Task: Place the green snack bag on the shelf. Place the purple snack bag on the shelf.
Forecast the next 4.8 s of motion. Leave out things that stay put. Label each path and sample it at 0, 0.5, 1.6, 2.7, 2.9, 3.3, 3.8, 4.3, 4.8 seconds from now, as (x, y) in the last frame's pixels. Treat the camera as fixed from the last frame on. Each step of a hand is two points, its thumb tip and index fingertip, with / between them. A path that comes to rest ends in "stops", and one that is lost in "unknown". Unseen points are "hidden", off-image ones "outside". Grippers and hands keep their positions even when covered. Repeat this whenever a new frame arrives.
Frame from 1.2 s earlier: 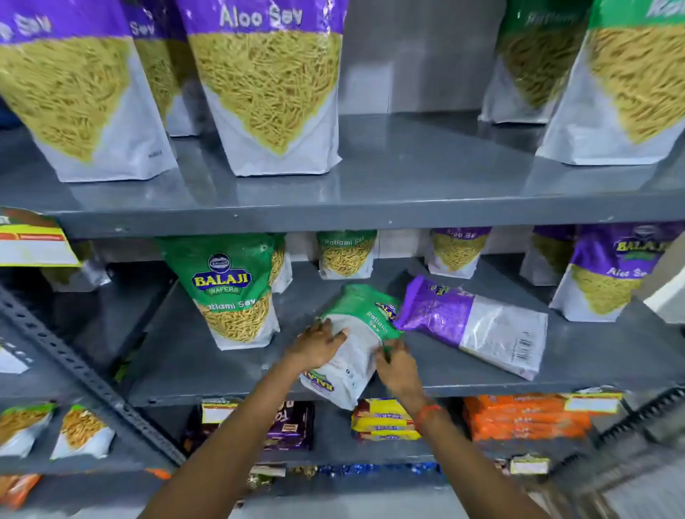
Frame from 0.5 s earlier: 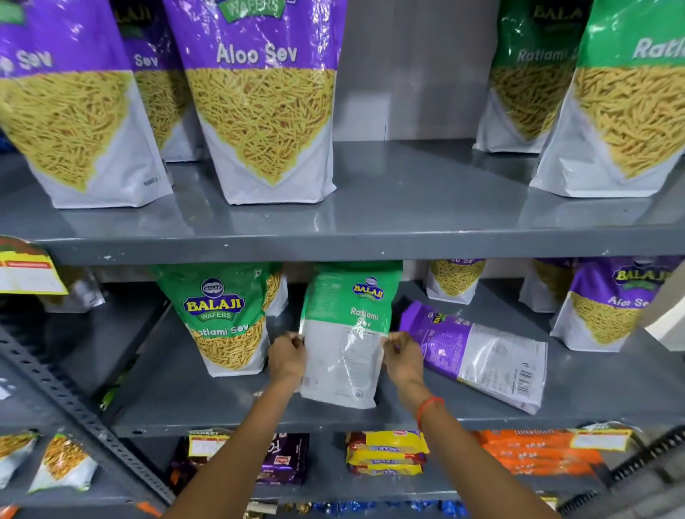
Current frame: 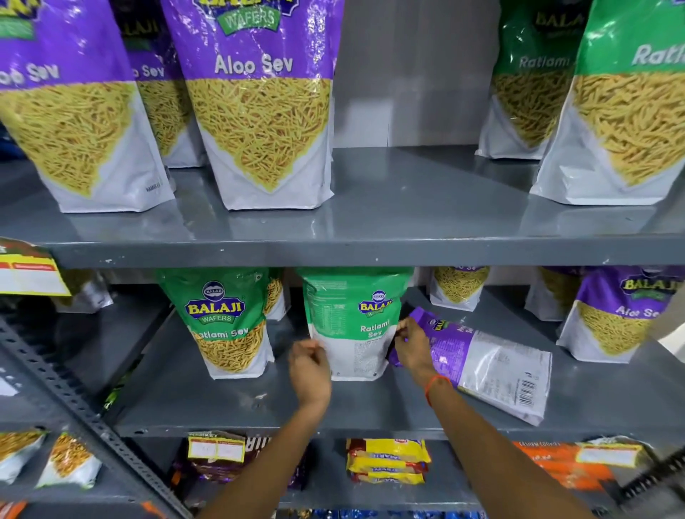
green Balaji Ratlami Sev bag: (353, 321) (349, 325) (346, 315) (336, 314) stops
purple Balaji Aloo Sev bag: (478, 364) (478, 364) (478, 364) (479, 355) (481, 327) (489, 321) (489, 324) (487, 322) (503, 316)
left hand: (319, 349)/(318, 348) (368, 358)/(330, 332) (334, 338)/(309, 328) (483, 390)/(483, 391) (470, 355)/(473, 354) (457, 339)/(447, 334) (538, 356)/(476, 323) (500, 343)/(468, 319) (532, 349)/(473, 312)
right hand: (404, 340)/(394, 331) (388, 361)/(386, 358) (383, 347)/(387, 323) (522, 347)/(518, 355) (536, 330)/(524, 331) (533, 348)/(527, 348) (531, 371)/(529, 366) (507, 355)/(516, 322) (560, 353)/(565, 321)

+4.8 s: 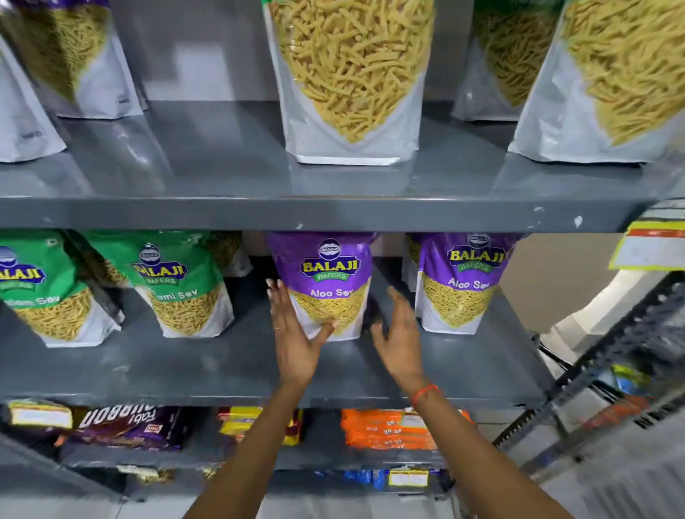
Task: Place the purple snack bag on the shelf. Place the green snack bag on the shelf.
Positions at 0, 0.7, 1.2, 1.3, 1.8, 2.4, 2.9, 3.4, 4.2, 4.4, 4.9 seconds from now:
green Balaji Ratlami Sev bag: (169, 282) (169, 282) (169, 282) (169, 282) (169, 282) (169, 282) (169, 282) (169, 282) (188, 280) (180, 297) (162, 322)
purple Balaji Aloo Sev bag: (325, 285) (321, 280) (321, 280) (321, 280) (321, 280) (321, 280) (340, 309) (340, 319) (353, 325) stops
purple Balaji Aloo Sev bag: (462, 281) (459, 282) (484, 311) (488, 316) (498, 318) stops
left hand: (338, 319)/(281, 280) (443, 328)/(427, 307) (451, 376)/(438, 366) (454, 378)/(440, 367) (457, 378)/(428, 350) (318, 330)/(267, 297) (308, 375)/(304, 359) (306, 382)/(294, 353) (165, 337)/(163, 321) (148, 357)/(152, 341) (135, 392)/(131, 359)
right hand: (377, 323)/(391, 291) (464, 322)/(482, 290) (493, 366)/(498, 336) (495, 368)/(500, 339) (520, 375)/(538, 344) (348, 323)/(365, 292) (359, 359)/(366, 335) (375, 374)/(387, 339) (202, 329)/(215, 304) (192, 350)/(206, 326) (178, 375)/(206, 344)

